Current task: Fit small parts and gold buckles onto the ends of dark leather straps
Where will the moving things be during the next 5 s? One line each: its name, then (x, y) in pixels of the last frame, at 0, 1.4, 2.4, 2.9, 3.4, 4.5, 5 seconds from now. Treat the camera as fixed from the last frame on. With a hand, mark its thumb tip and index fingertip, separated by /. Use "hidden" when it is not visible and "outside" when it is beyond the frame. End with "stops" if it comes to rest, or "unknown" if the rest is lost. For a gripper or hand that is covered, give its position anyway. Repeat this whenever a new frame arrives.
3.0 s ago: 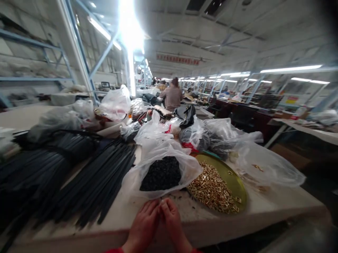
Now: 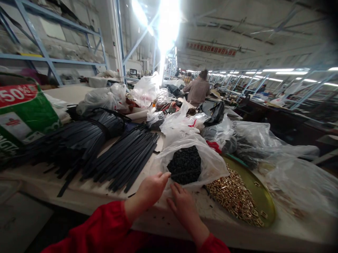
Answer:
dark leather strap: hidden (186, 219) (173, 185) (177, 191) (178, 192) (183, 204) (184, 211)
small black keeper loop: hidden hidden hidden hidden hidden (197, 200) (195, 209)
left hand: (160, 175)/(164, 170) (185, 223)/(189, 227) (174, 188)/(176, 184) (178, 195)/(180, 195) (178, 195)/(181, 196) (182, 207)/(188, 211) (182, 215)/(187, 211)
right hand: (172, 199)/(172, 185) (204, 202)/(200, 200) (196, 185)/(193, 183) (196, 178)/(194, 178) (199, 179)/(196, 179) (199, 200)/(197, 192) (197, 205)/(194, 205)

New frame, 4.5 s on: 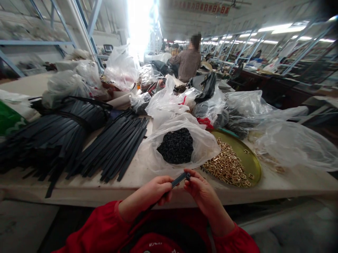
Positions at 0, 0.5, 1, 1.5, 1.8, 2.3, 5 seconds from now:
dark leather strap: (174, 183) (176, 189) (174, 189) (172, 191) (174, 190) (175, 190) hidden
small black keeper loop: (188, 176) (187, 185) (190, 185) (192, 184) (192, 183) (191, 185) (198, 202)
left hand: (173, 186)/(180, 188) (174, 193)/(179, 188) (173, 195)/(182, 190) (169, 195)/(179, 190) (172, 194)/(178, 192) (174, 196)/(181, 190) unknown
right hand: (189, 177)/(187, 170) (187, 181)/(186, 182) (185, 180)/(182, 178) (191, 187)/(190, 177) (191, 184)/(189, 178) (192, 185)/(189, 181) (201, 200)/(195, 202)

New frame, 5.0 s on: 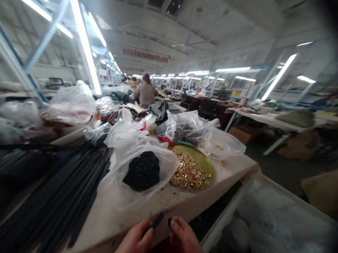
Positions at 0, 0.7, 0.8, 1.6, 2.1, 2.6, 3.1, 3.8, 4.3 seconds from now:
dark leather strap: hidden (159, 221) (159, 226) (144, 239) (139, 252) outside (149, 251) (150, 249) outside
small black keeper loop: (170, 222) (165, 217) (164, 220) (167, 214) (184, 208) (187, 211) (160, 234) (155, 241) hidden
right hand: (171, 219)/(168, 224) (167, 216)/(166, 221) (165, 221)/(166, 224) (168, 208)/(168, 208) (183, 203)/(183, 202) (185, 206)/(185, 204) (160, 226)/(158, 228) (155, 232)/(154, 236) (154, 244)/(152, 246)

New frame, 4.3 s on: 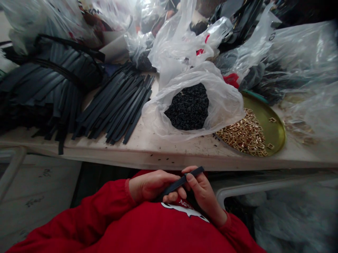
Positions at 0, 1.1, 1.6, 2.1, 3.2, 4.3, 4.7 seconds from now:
dark leather strap: (173, 186) (174, 173) (175, 172) (176, 173) (173, 179) (177, 171) (186, 170)
left hand: (181, 180)/(183, 194) (176, 175)/(175, 179) (179, 175)/(179, 179) (178, 174)/(178, 178) (174, 183)/(181, 182) (173, 173)/(179, 167) (182, 173)/(183, 167)
right hand: (188, 175)/(184, 173) (184, 168)/(181, 170) (182, 173)/(180, 169) (189, 167)/(185, 178) (187, 168)/(183, 169) (190, 165)/(182, 163) (184, 170)/(182, 174)

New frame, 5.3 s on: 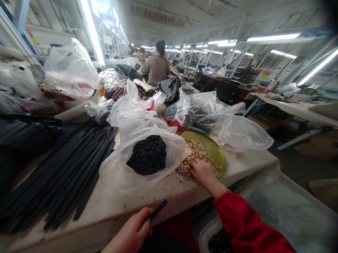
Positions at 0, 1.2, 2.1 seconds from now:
dark leather strap: (153, 214) (148, 201) (148, 205)
left hand: (152, 221)/(156, 226) (152, 206)/(150, 210) (150, 210)/(152, 214)
right hand: (192, 167)/(190, 168) (150, 214)/(153, 212) (152, 215)/(155, 222)

